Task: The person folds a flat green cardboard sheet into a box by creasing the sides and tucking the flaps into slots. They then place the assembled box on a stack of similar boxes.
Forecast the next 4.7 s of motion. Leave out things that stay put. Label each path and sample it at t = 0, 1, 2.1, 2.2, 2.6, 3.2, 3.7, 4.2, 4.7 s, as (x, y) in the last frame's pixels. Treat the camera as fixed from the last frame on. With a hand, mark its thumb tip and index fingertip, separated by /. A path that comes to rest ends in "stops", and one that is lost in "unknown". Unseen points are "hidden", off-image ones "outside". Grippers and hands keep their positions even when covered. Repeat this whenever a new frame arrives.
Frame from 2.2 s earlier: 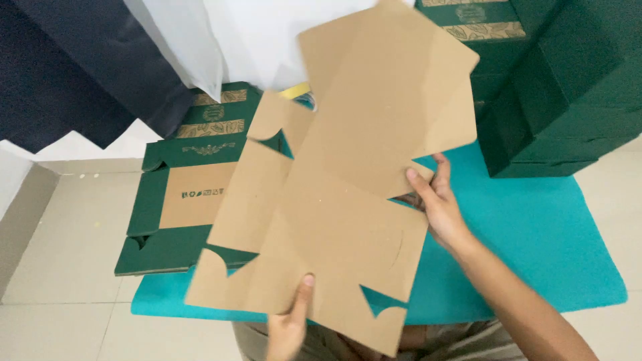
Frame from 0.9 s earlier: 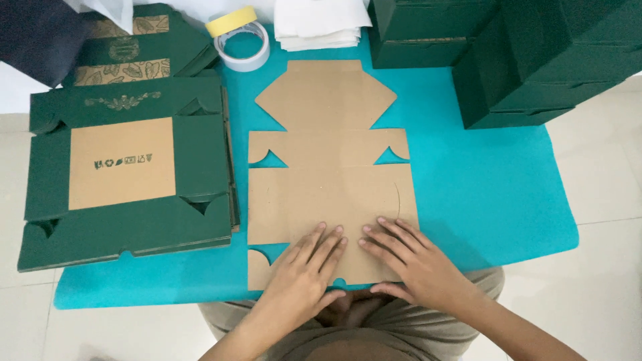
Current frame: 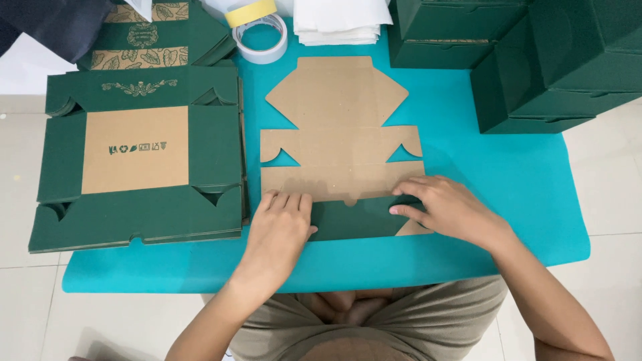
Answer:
green and brown cardboard box blank: (341, 165) (341, 162) (341, 159) (341, 160) (351, 187) (352, 167) (351, 160) stops
left hand: (313, 229)/(304, 205) (334, 262)/(339, 232) (330, 256)/(323, 235) (339, 256)/(329, 201) (336, 296)/(334, 233) (313, 208)/(296, 210) (312, 161)/(308, 137) (322, 179)/(332, 151) (345, 236)/(335, 200)
right hand: (393, 211)/(394, 199) (359, 256)/(352, 232) (383, 240)/(384, 231) (373, 241)/(371, 200) (377, 293)/(376, 238) (421, 205)/(426, 211) (384, 154)/(383, 142) (378, 164)/(375, 132) (356, 239)/(358, 200)

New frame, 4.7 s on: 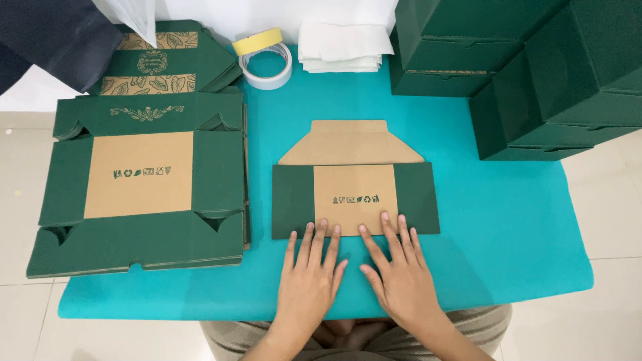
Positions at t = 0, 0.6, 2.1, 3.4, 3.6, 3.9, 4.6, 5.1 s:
green and brown cardboard box blank: (354, 185) (356, 187) (361, 200) stops
left hand: (347, 263)/(339, 226) (350, 258)/(346, 224) (376, 217)/(355, 168) (375, 213)/(350, 168) stops
right hand: (359, 266)/(361, 227) (379, 255)/(382, 221) (407, 224)/(430, 192) (419, 187)/(399, 162) (423, 194)/(402, 167) (426, 203)/(406, 175) (432, 221)/(411, 197) (430, 238)/(410, 215)

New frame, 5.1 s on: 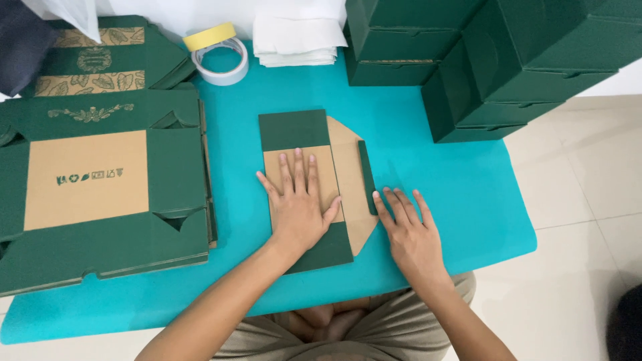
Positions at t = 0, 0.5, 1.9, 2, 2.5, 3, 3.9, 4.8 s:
green and brown cardboard box blank: (323, 189) (322, 185) (331, 182) (324, 182) (335, 185) (336, 183) stops
left hand: (341, 200)/(312, 157) (348, 202)/(310, 158) (305, 215)/(311, 193) (348, 237)/(356, 210) (381, 253)/(376, 229) (386, 252)/(381, 215) (400, 244)/(389, 206) (383, 247)/(385, 216)
right hand: (393, 218)/(374, 197) (401, 229)/(378, 209) (424, 181)/(420, 167) (424, 183)/(421, 165) (429, 216)/(419, 192) (423, 202)/(418, 192) (414, 221)/(412, 200) (408, 225)/(395, 207)

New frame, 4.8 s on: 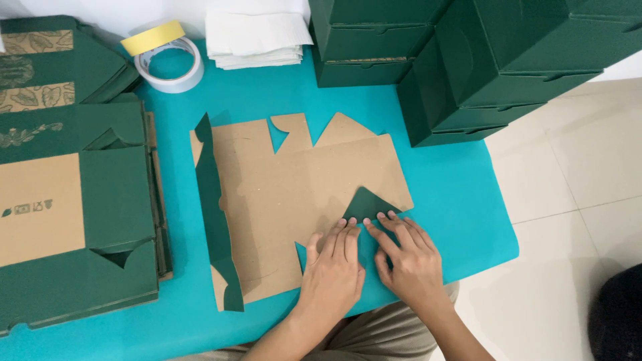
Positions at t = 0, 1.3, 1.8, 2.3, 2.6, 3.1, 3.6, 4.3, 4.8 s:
green and brown cardboard box blank: (299, 195) (295, 196) (295, 194) (295, 193) (293, 194) (291, 197) (280, 199) (297, 203) (295, 200)
left hand: (355, 264)/(356, 232) (318, 246)/(297, 232) (293, 233)/(288, 221) (305, 266)/(309, 235) (310, 270)/(306, 237) (286, 302)/(243, 243) (274, 299)/(250, 254) (292, 298)/(268, 257) (264, 242)/(247, 222)
right hand: (380, 241)/(367, 223) (357, 252)/(350, 230) (341, 256)/(328, 231) (334, 262)/(320, 234) (329, 257)/(317, 233) (352, 241)/(343, 211) (380, 215)/(373, 204) (388, 252)/(394, 252) (303, 285)/(300, 246)

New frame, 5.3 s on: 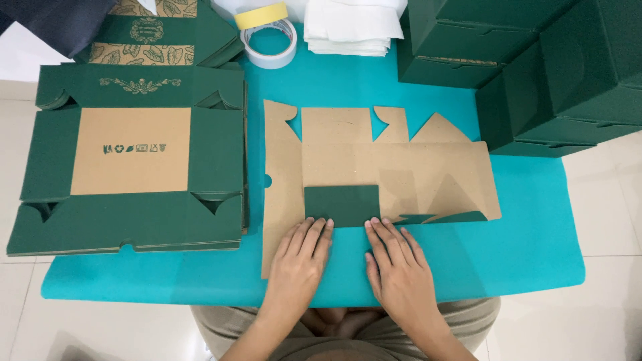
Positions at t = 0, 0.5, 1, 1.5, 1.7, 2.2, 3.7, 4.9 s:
green and brown cardboard box blank: (373, 180) (370, 178) (368, 180) (368, 176) (370, 175) (365, 175) (375, 195) (368, 213)
left hand: (325, 244)/(330, 223) (318, 258)/(321, 229) (287, 246)/(291, 228) (289, 229)/(286, 219) (286, 249)/(284, 227) (291, 265)/(281, 230) (376, 270)/(346, 226) outside/(367, 339)
right hand: (366, 254)/(367, 224) (332, 261)/(331, 228) (311, 264)/(305, 233) (324, 255)/(303, 229) (327, 261)/(302, 225) (309, 270)/(304, 235) (439, 257)/(437, 221) (418, 213)/(412, 182)

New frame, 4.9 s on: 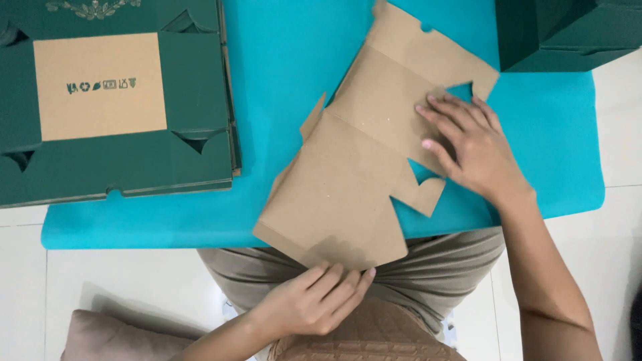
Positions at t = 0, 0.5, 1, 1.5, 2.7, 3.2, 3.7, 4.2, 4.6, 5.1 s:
green and brown cardboard box blank: (369, 145) (398, 144) (384, 108) (382, 100) (382, 100) (383, 101) (378, 105) stops
left hand: (352, 298)/(370, 272) (313, 271)/(327, 240) (286, 178)/(297, 158) (286, 146)/(283, 155) (307, 187)/(299, 156) (306, 192)/(302, 151) (327, 196)/(327, 162) (332, 180)/(335, 156) (333, 189)/(347, 151) (350, 186)/(350, 147)
right hand: (425, 143)/(419, 110) (450, 189)/(458, 152) (433, 162)/(443, 125) (347, 179)/(341, 144) (323, 182)/(318, 151) (386, 155)/(379, 121) (370, 171)/(362, 138) (395, 174)/(376, 162) (387, 168)/(376, 139) (381, 171)/(368, 145)

